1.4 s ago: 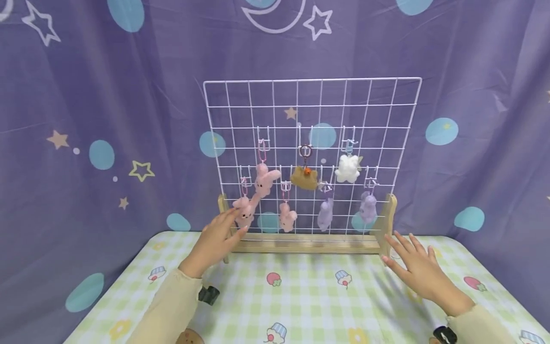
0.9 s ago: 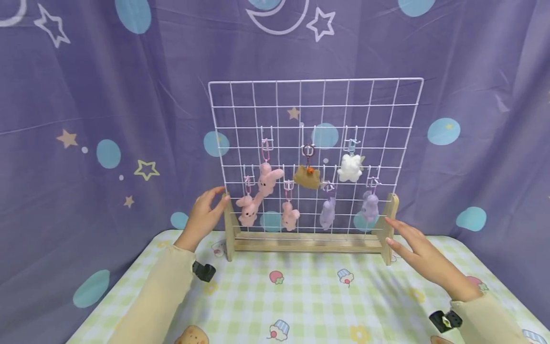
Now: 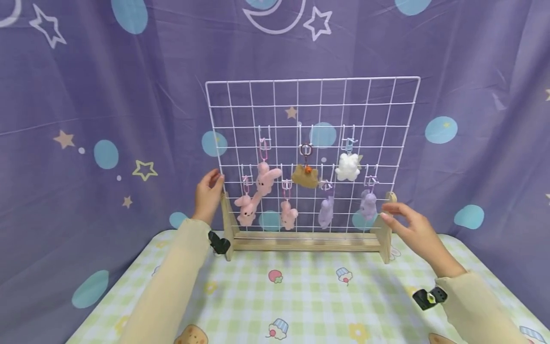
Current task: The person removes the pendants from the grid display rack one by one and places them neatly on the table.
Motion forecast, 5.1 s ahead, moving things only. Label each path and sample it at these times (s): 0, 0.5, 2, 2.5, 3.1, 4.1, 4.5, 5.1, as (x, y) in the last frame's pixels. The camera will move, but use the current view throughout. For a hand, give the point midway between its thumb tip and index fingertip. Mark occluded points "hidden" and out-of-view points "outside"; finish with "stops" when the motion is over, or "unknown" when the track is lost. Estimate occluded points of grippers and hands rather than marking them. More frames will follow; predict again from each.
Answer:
purple plush bunny pendant: (368, 204) (368, 204) (367, 204) (366, 204) (368, 204) (378, 205) (375, 220) (348, 260)
left hand: (214, 172) (216, 168) (216, 162) stops
right hand: (376, 211) (374, 204) (367, 188) (365, 187) (368, 187) (381, 181) (376, 195) (347, 229)

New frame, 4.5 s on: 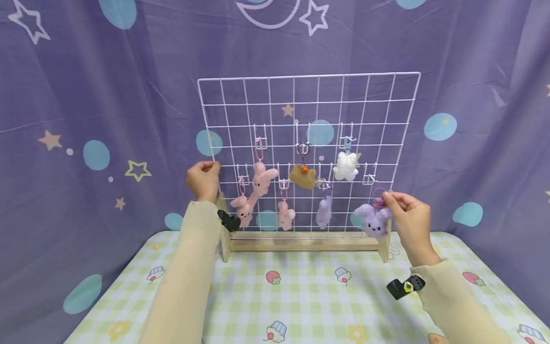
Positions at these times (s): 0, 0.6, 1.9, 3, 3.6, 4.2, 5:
purple plush bunny pendant: (375, 221) (347, 263) (323, 323) (325, 313) stops
right hand: (375, 195) (346, 230) (318, 290) (312, 276) (314, 278) (315, 266) (326, 204)

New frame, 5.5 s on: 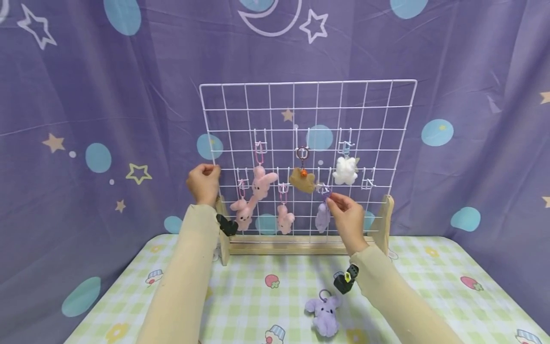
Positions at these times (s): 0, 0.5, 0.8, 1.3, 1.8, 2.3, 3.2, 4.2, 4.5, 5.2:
purple plush bunny pendant: (322, 217) (321, 216) (325, 217) (327, 217) (333, 247) (348, 294) (361, 320) (362, 320) (363, 319) (361, 323)
right hand: (323, 197) (320, 196) (322, 194) (326, 195) (332, 224) (347, 270) (356, 289) (349, 286) (349, 288) (350, 281)

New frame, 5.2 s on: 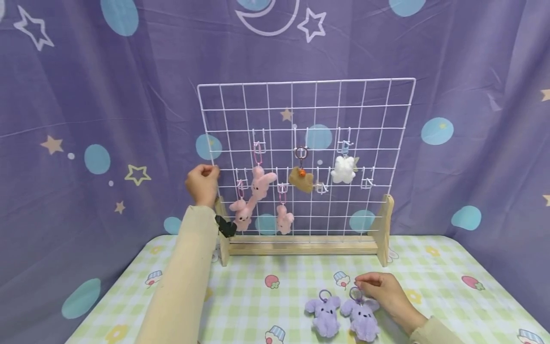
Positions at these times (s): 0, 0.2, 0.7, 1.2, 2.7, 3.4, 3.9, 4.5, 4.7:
right hand: (350, 281) (347, 275) (321, 248) (294, 223) (275, 203) (276, 195) (278, 190) (278, 194) (278, 197)

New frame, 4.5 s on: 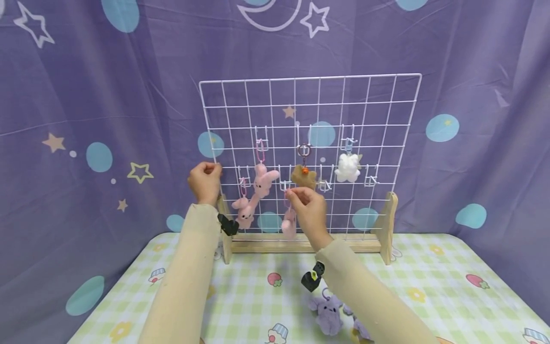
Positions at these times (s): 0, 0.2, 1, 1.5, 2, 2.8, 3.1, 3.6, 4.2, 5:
pink plush bunny pendant: (290, 223) (291, 226) (284, 269) (286, 304) (287, 327) (289, 314) (291, 316) (295, 313) (299, 320) (302, 315)
right hand: (281, 192) (281, 196) (271, 236) (274, 273) (276, 293) (279, 271) (281, 273) (289, 270) (291, 282) (292, 271)

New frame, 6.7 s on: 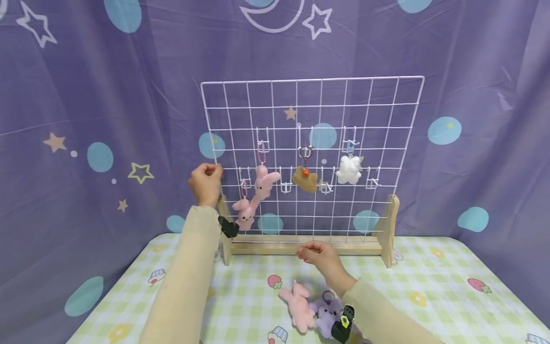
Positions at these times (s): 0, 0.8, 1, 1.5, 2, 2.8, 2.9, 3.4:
right hand: (292, 248) (345, 170) (349, 158) (348, 147) (344, 148) stops

